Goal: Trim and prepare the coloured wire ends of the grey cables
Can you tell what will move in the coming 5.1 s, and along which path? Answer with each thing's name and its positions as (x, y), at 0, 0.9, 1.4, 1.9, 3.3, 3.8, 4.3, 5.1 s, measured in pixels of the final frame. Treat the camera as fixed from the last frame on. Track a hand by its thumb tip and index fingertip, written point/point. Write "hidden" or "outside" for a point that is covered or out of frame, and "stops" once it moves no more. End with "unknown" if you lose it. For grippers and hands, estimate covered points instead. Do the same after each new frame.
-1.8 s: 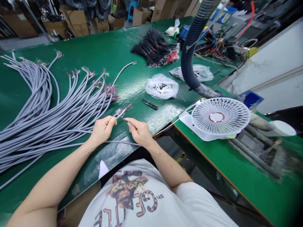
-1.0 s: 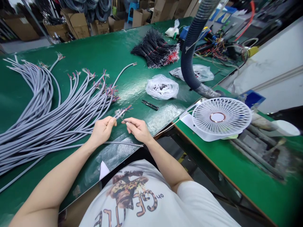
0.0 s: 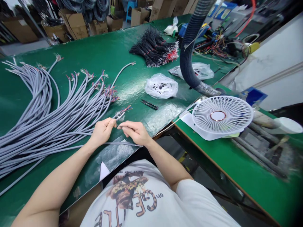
grey cable with coloured wire ends: (116, 119) (121, 123) (122, 124) stops
left hand: (115, 120)/(115, 129) (119, 125)/(120, 128) (120, 127)/(120, 130) (121, 127)/(119, 134) (120, 127)/(121, 128) (120, 127)/(122, 129) stops
right hand: (123, 129)/(116, 131) (133, 126)/(127, 125) (133, 127)/(127, 126) (131, 126)/(125, 127) (139, 126)/(131, 124) (137, 126)/(130, 125) (136, 127)/(129, 125) (132, 126)/(127, 122)

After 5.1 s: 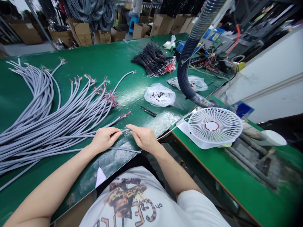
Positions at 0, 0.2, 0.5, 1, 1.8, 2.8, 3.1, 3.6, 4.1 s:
grey cable with coloured wire ends: (123, 131) (123, 132) (124, 131) (124, 131) (119, 126) (116, 125) (116, 127) (114, 127) (116, 124)
left hand: (121, 133)/(122, 134) (122, 134)/(122, 134) (121, 135)/(124, 132) (121, 134)/(125, 130) (117, 129)/(121, 125) (114, 127)/(114, 115) (114, 129)/(113, 113) (116, 131)/(118, 118) (115, 126)/(118, 123)
right hand: (132, 132)/(127, 127) (132, 130)/(125, 126) (132, 129)/(124, 126) (133, 128)/(129, 123) (129, 129)/(129, 130) (123, 124)/(122, 123) (124, 135)/(116, 120) (117, 131)/(112, 133) (122, 126)/(121, 130)

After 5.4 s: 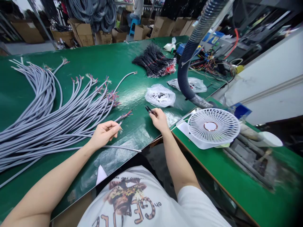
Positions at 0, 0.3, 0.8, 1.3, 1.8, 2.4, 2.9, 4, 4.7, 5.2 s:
grey cable with coloured wire ends: (117, 126) (115, 129) (114, 124) (115, 124) (115, 123) (114, 122) (113, 123) (121, 133) (120, 133) (124, 139)
small black snips: (151, 112) (146, 125) (127, 127) (127, 124) (127, 126) (125, 124) (120, 124) (130, 127) (133, 134) (129, 127)
left hand: (121, 126)/(120, 130) (117, 123)/(116, 131) (115, 122)/(112, 131) (117, 123)/(113, 132) (115, 121)/(112, 131) (115, 121)/(111, 130) (114, 120)/(111, 130) (124, 132)/(119, 141) (122, 129)/(117, 141) (125, 141)/(122, 148)
right hand: (150, 114)/(149, 114) (143, 123)/(141, 122) (123, 129)/(125, 134) (124, 125)/(126, 130) (122, 128)/(125, 133) (121, 126)/(123, 132) (119, 126)/(119, 130) (125, 129)/(126, 132) (128, 132)/(123, 134) (124, 134)/(126, 134)

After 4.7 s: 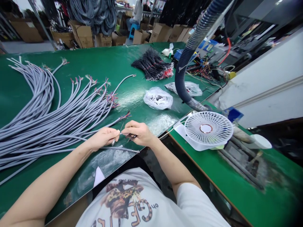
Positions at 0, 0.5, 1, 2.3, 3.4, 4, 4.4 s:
grey cable with coloured wire ends: (119, 134) (123, 140) (122, 131) (119, 128) (120, 129) (116, 125) (117, 127)
small black snips: (132, 135) (129, 128) (130, 128) (126, 131) (133, 127) (129, 128) (121, 131)
left hand: (121, 130)/(116, 142) (124, 142)/(121, 149) (122, 133)/(123, 134) (120, 130)/(122, 126) (120, 131)/(121, 131) (117, 126)/(115, 127) (118, 126)/(115, 127)
right hand: (127, 133)/(122, 135) (123, 135)/(125, 135) (125, 125)/(125, 128) (122, 132)/(126, 137) (123, 128)/(120, 128) (127, 130)/(124, 125) (120, 135)/(120, 126)

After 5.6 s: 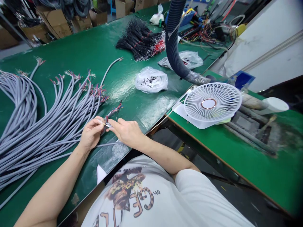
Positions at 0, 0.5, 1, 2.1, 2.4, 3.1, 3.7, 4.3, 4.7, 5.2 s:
grey cable with coloured wire ends: (106, 124) (106, 125) (105, 126) (112, 127) (110, 125) (107, 124) stops
small black snips: (110, 125) (110, 126) (113, 122) (159, 74) (131, 109) (118, 117) (116, 118) (116, 113) (112, 114) (112, 124)
left hand: (104, 125)/(102, 126) (106, 126)/(104, 127) (111, 131)/(109, 129) (114, 129)/(113, 129) (110, 127)/(109, 127) (106, 125)/(106, 126) (104, 125)/(104, 132) (109, 128)/(108, 116) (107, 128)/(109, 123) (106, 128)/(109, 123)
right hand: (109, 129)/(109, 121) (111, 128)/(111, 124) (106, 123)/(107, 123) (159, 77)/(156, 75) (122, 112)/(122, 110) (107, 122)/(110, 123) (106, 123)/(109, 124) (106, 120)/(109, 120) (105, 116)/(108, 120) (111, 127)/(110, 125)

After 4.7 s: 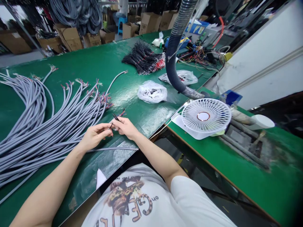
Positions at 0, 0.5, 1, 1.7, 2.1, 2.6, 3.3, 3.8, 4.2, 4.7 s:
grey cable with coloured wire ends: (110, 128) (110, 129) (110, 130) (111, 134) (111, 134) (110, 135) (107, 137) (112, 140) (116, 147) (115, 136)
small black snips: (117, 119) (117, 128) (117, 130) (119, 134) (119, 134) (118, 135) (117, 133) (126, 121) (128, 124) (129, 128)
left hand: (112, 131)/(114, 127) (111, 131)/(114, 127) (111, 133)/(114, 125) (112, 138)/(118, 130) (110, 131)/(112, 127) (111, 128)/(112, 133) (110, 126)/(109, 131) (112, 128)/(113, 130) (116, 149)/(117, 148) (115, 138)/(116, 139)
right hand: (112, 121)/(113, 124) (116, 131)/(114, 130) (115, 133)/(115, 132) (116, 137)/(115, 134) (116, 137)/(114, 134) (114, 138)/(113, 137) (112, 137)/(112, 138) (118, 121)/(122, 124) unknown

